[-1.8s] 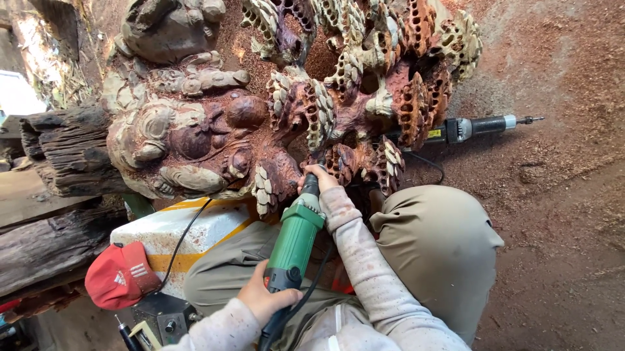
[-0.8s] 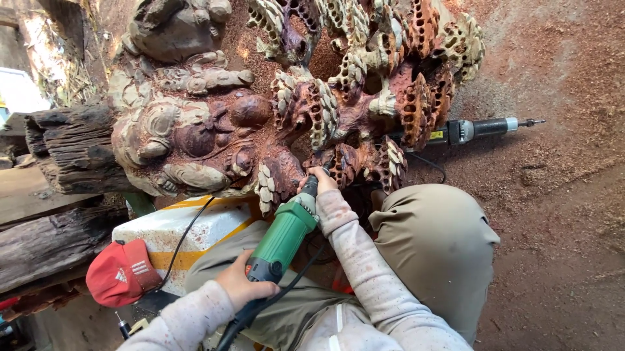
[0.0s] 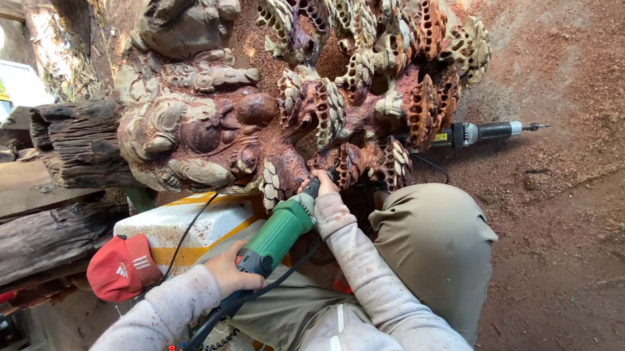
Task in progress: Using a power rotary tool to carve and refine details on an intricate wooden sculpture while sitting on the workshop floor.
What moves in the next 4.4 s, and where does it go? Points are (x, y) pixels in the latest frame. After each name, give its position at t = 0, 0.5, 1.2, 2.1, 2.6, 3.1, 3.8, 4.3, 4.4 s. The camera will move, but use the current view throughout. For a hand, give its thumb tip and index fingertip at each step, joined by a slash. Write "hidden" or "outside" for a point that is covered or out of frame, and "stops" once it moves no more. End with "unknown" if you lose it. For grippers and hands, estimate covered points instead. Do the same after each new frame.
green rotary grinder: (279, 234) (277, 231) (296, 278) (301, 296) (320, 284) (280, 254) (203, 279) (209, 286) (207, 288)
left hand: (261, 286)/(246, 244) (259, 283)/(248, 244) (296, 339)/(276, 297) (314, 341)/(286, 300) (324, 338)/(307, 290) (299, 323)/(268, 278) (264, 327)/(242, 298) (267, 330)/(245, 306) (266, 330)/(246, 305)
right hand: (318, 171)/(312, 175) (320, 169)/(314, 172) (304, 199)/(310, 193) (299, 232)/(300, 219) (331, 202)/(327, 197) (442, 182)/(449, 201) (432, 224)/(431, 205) (399, 187)/(400, 181) (397, 180)/(397, 173)

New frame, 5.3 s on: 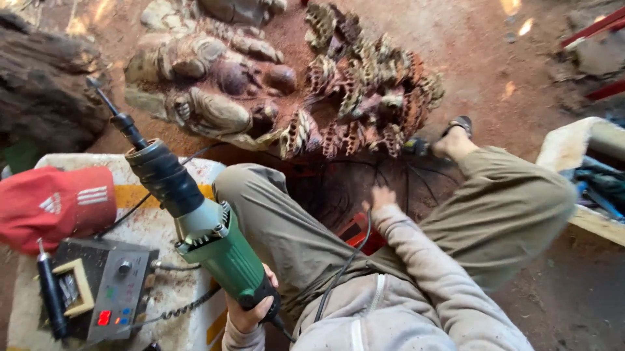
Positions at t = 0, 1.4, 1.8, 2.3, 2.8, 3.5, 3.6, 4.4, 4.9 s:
green rotary grinder: (211, 240) (209, 258) (243, 244) (252, 245) (241, 267) (265, 237) (267, 228) (321, 246) (323, 234)
red plastic stool: (360, 234) (367, 224) (361, 248) (347, 254) (335, 254) (358, 233) (358, 234) (355, 240) (355, 240)
left hand: (268, 298)/(253, 264) (272, 321)/(253, 280) (286, 320)/(274, 278) (291, 324)/(284, 285) (289, 345)/(279, 301) (296, 324)/(283, 273) (296, 320)/(284, 267) (309, 306)/(301, 262) (310, 288)/(303, 252)
right hand: (364, 204)/(373, 195) (313, 242)/(307, 234) (351, 202)/(354, 205) (346, 237)/(349, 232) (338, 224)/(341, 225) (339, 247)/(333, 247) (340, 246)/(338, 251) (350, 178)/(339, 177) (350, 174)/(346, 176)

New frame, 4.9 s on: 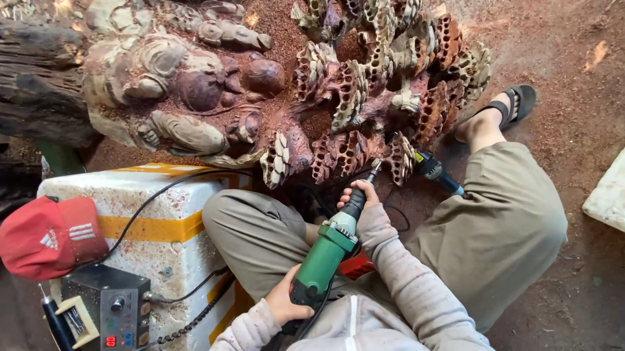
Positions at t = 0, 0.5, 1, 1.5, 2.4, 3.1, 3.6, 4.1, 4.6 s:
green rotary grinder: (326, 253) (320, 252) (312, 245) (307, 235) (305, 235) (308, 225) (309, 214) (312, 218) (313, 213)
left hand: (308, 312)/(307, 267) (297, 310)/(298, 267) (287, 304)/(289, 261) (276, 290)/(279, 232) (289, 294)/(288, 229) (292, 279)/(292, 214) (297, 267)/(300, 202) (301, 276)/(296, 209) (304, 271)/(298, 205)
right hand: (360, 184)/(356, 185) (355, 182)/(350, 184) (354, 179)/(349, 182) (358, 174)/(352, 178) (347, 164)/(343, 170) (357, 159)/(348, 163) (359, 155)/(351, 161) (359, 153)/(350, 161) (360, 149)/(351, 156)

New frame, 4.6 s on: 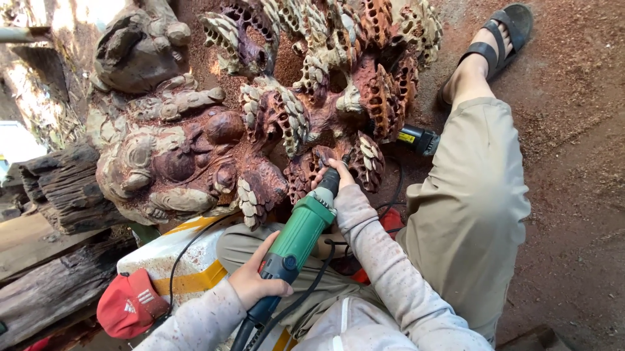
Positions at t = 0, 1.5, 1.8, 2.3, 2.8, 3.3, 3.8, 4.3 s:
green rotary grinder: (300, 234) (307, 240) (311, 240) (304, 225) (308, 238) (298, 221) (305, 219) (305, 229)
left hand: (286, 291)/(278, 233) (301, 297)/(285, 239) (309, 300)/(288, 241) (296, 281)/(284, 224) (306, 297)/(288, 238) (288, 279)/(276, 219) (300, 276)/(282, 218) (300, 288)/(284, 229)

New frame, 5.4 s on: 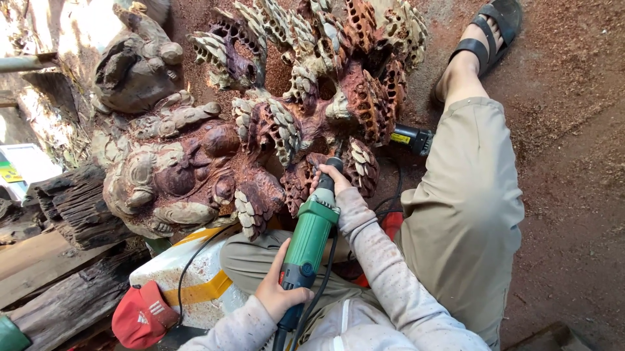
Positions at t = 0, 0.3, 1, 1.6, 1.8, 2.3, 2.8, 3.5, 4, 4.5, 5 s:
green rotary grinder: (310, 239) (311, 245) (307, 250) (307, 258) (310, 256) (317, 252) (320, 254) (420, 189) (449, 194) (445, 186) (444, 186)
left hand: (307, 297)/(288, 240) (311, 302)/(291, 248) (305, 312)/(287, 255) (309, 318)/(289, 264) (311, 314)/(290, 260) (321, 310)/(296, 258) (324, 312)/(302, 260) (469, 241)/(477, 212) (492, 224)/(525, 231) (476, 214)/(517, 219) (474, 215)/(518, 217)
right hand: (322, 165)/(320, 171) (315, 172)/(315, 176) (314, 181)/(312, 182) (310, 188)/(309, 190) (312, 185)/(309, 185) (313, 181)/(309, 184) (317, 184)/(313, 187) (362, 130)/(360, 131) (381, 158)/(392, 157) (383, 151)/(393, 150) (383, 156)/(394, 156)

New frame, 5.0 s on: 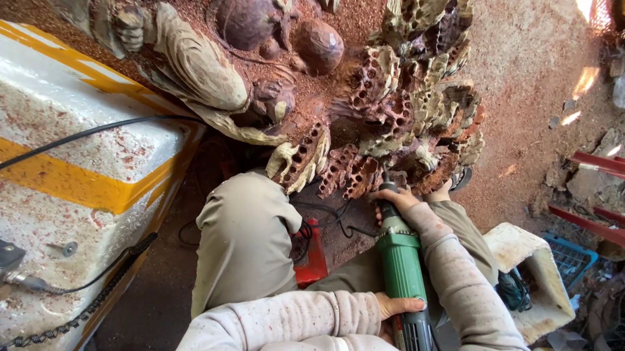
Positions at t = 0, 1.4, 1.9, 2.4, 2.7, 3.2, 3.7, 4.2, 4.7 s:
green rotary grinder: (401, 263) (407, 261) (408, 257) (410, 259) (409, 258) (410, 253) (410, 265) stops
left hand: (418, 306)/(416, 315) (423, 300)/(427, 317) (426, 293)/(427, 309) (427, 295)/(432, 318) (428, 294)/(434, 314) (429, 286)/(435, 308) (431, 305)/(439, 318) (428, 301)/(435, 319) (424, 302)/(432, 319)
right hand: (379, 195)/(374, 197) (382, 192)/(379, 196) (383, 187)/(381, 194) (381, 192)/(379, 198) (381, 191)/(377, 197) (407, 160)/(378, 194) (378, 197)/(377, 199) stops

